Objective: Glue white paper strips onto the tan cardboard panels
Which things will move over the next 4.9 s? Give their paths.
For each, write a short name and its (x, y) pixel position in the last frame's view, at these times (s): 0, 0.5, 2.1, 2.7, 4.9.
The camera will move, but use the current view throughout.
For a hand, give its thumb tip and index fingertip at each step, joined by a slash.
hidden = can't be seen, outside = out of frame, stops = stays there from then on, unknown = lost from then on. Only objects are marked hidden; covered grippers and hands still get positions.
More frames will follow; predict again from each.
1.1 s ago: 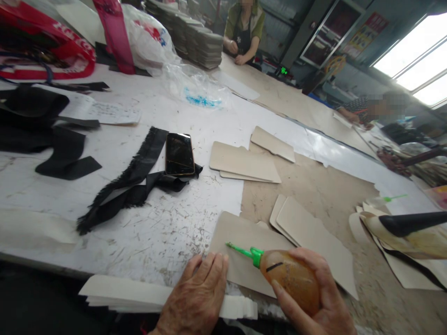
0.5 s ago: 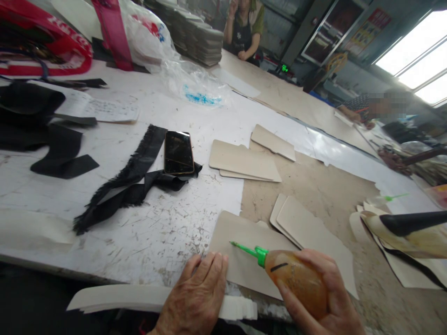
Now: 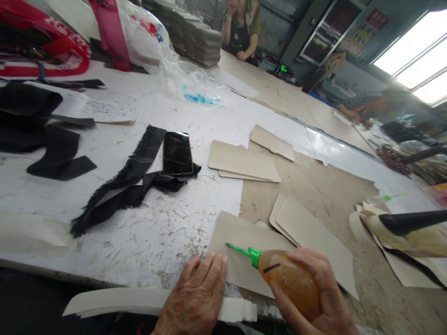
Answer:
amber glue bottle with green nozzle: (288, 278) (296, 280) (293, 278) (283, 274) (309, 281)
stack of white paper strips: (152, 301) (153, 302) (153, 301) (153, 302) (155, 312)
tan cardboard panel: (249, 257) (249, 257) (249, 257) (249, 257) (254, 267)
right hand: (284, 281)/(289, 258) (294, 283)/(299, 260) (292, 283)/(291, 261) (282, 278)/(283, 255) (303, 282)/(314, 261)

